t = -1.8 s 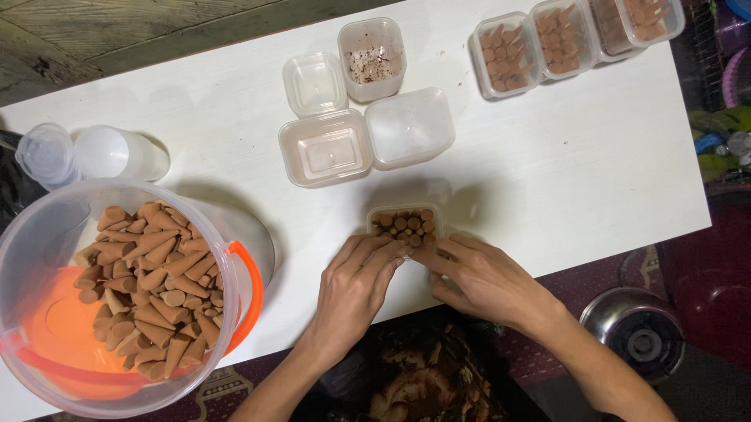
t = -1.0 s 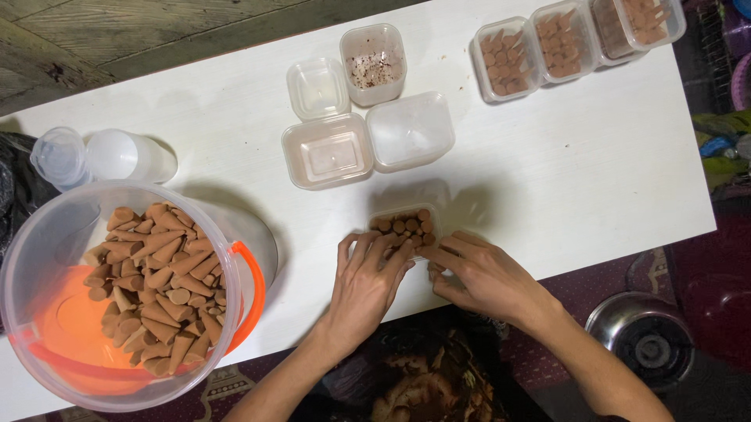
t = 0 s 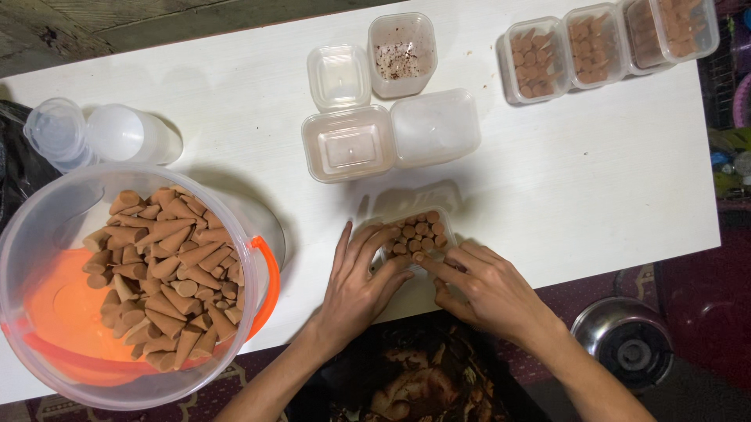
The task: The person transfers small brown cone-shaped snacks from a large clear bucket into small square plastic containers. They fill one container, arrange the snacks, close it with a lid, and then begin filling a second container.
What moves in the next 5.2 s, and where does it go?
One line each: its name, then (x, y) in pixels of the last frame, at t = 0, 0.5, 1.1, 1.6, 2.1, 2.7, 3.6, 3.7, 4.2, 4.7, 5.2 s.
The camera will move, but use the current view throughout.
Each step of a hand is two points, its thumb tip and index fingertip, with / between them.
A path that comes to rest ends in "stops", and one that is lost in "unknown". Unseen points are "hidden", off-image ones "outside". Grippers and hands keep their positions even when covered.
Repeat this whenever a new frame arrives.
left hand: (412, 271)/(408, 261) (405, 271)/(392, 256) (400, 255)/(391, 243) (397, 251)/(389, 241) (401, 249)/(387, 246) (380, 260)/(371, 252) (376, 260)/(373, 249) (384, 258)/(382, 247) (408, 252)/(411, 232) (394, 271)/(387, 251) (398, 272)/(392, 255)
right hand: (434, 280)/(422, 269) (435, 284)/(423, 269) (434, 261)/(429, 252) (444, 262)/(438, 243) (443, 258)/(443, 243) (414, 256)/(415, 246) (404, 254)/(401, 253) (409, 256)/(410, 251) (429, 253)/(425, 239) (440, 262)/(447, 245) (437, 261)/(440, 252)

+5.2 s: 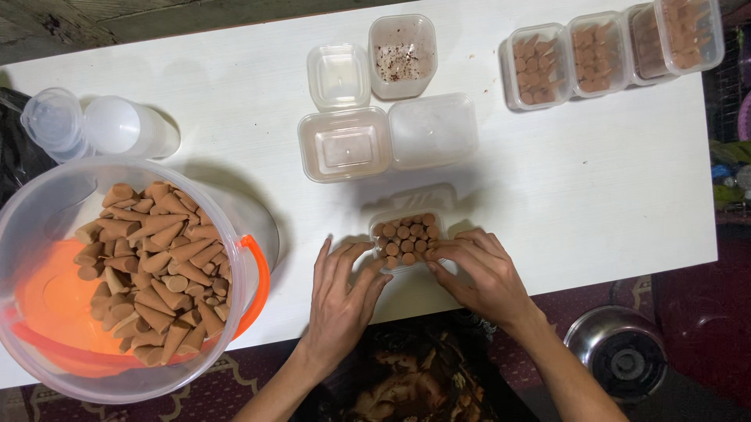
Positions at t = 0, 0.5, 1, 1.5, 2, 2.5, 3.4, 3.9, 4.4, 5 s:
left hand: (390, 274)/(384, 258) (388, 273)/(383, 259) (389, 274)/(386, 259) (402, 282)/(393, 257) (426, 265)/(428, 247) (392, 235)/(387, 219) (394, 229)/(390, 213) (385, 235)/(379, 220) (379, 280)/(380, 273) (377, 283)/(387, 260)
right hand: (430, 265)/(432, 256) (429, 267)/(432, 257) (429, 269)/(426, 259) (427, 272)/(432, 253) (430, 264)/(442, 250) (425, 257)/(427, 256) (425, 258)/(428, 249) (434, 268)/(436, 251) (428, 288)/(406, 269) (435, 290)/(400, 271)

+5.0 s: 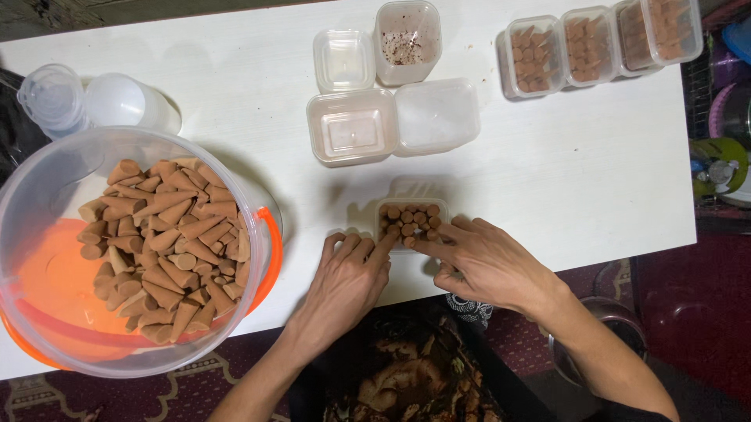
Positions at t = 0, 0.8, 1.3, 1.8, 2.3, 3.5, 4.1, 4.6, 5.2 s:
left hand: (385, 261)/(393, 239) (385, 261)/(386, 235) (387, 244)/(383, 230) (408, 239)/(408, 228) (411, 235)/(415, 230) (413, 248)/(417, 240) (402, 247)/(377, 195) (410, 250)/(391, 186) (408, 248)/(394, 182)
right hand: (443, 265)/(407, 250) (444, 260)/(427, 241) (442, 269)/(420, 256) (443, 273)/(412, 255) (443, 273)/(411, 254) (435, 253)/(422, 251) (451, 243)/(440, 252) (426, 245)/(420, 236) (426, 249)/(421, 244)

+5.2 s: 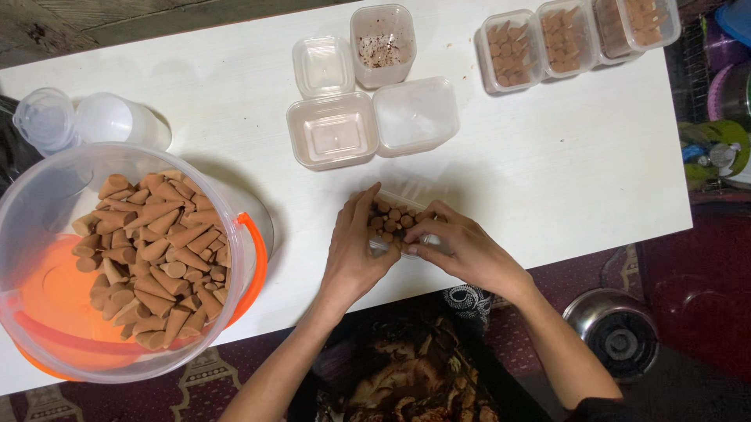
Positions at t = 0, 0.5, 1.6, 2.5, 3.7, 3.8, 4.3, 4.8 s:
left hand: (395, 248)/(378, 184) (395, 247)/(378, 186) (398, 249)/(376, 188) (409, 246)/(379, 188) (384, 245)/(369, 193) (381, 245)/(365, 195) (373, 251)/(366, 213) (382, 258)/(372, 220)
right hand: (411, 248)/(407, 243) (409, 249)/(404, 246) (452, 226)/(429, 222) (408, 245)/(404, 238) (411, 253)/(405, 248) (408, 250)/(405, 245) (419, 256)/(416, 243) (425, 255)/(419, 244)

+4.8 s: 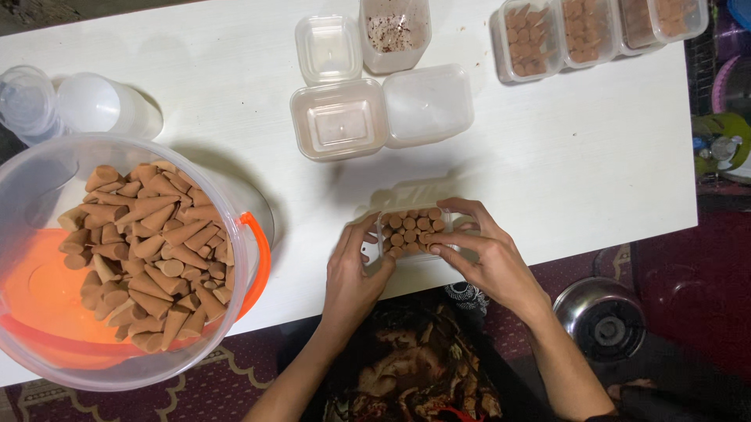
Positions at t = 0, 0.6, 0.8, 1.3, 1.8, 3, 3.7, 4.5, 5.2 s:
left hand: (388, 255)/(378, 214) (388, 249)/(378, 208) (389, 243)/(395, 219) (389, 243)/(394, 236) (394, 248)/(392, 232) (394, 251)/(391, 223) (413, 261)/(385, 218) (412, 258)/(390, 212) (413, 260)/(390, 219)
right hand: (433, 253)/(427, 242) (429, 252)/(425, 236) (435, 245)/(430, 234) (433, 250)/(423, 239) (439, 252)/(429, 234) (448, 251)/(440, 221) (397, 263)/(417, 216) (399, 261)/(403, 217) (401, 258)/(412, 227)

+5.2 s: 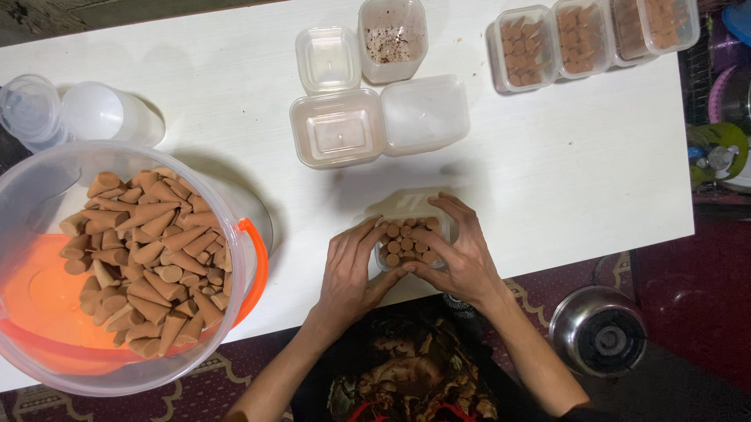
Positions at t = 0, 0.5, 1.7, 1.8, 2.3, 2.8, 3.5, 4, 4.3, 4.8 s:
left hand: (410, 266)/(387, 226) (408, 267)/(391, 234) (409, 268)/(387, 232) (410, 268)/(388, 231) (413, 266)/(386, 226) (396, 261)/(384, 235) (394, 254)/(395, 242) (380, 232)/(362, 201) (383, 226)/(367, 192) (384, 224)/(364, 189)
right hand: (398, 264)/(409, 233) (401, 261)/(406, 236) (432, 257)/(430, 234) (437, 253)/(435, 235) (414, 269)/(415, 261) (443, 255)/(436, 247) (430, 251)/(426, 247) (430, 186)/(444, 131) (419, 163)/(417, 93) (434, 166)/(460, 92)

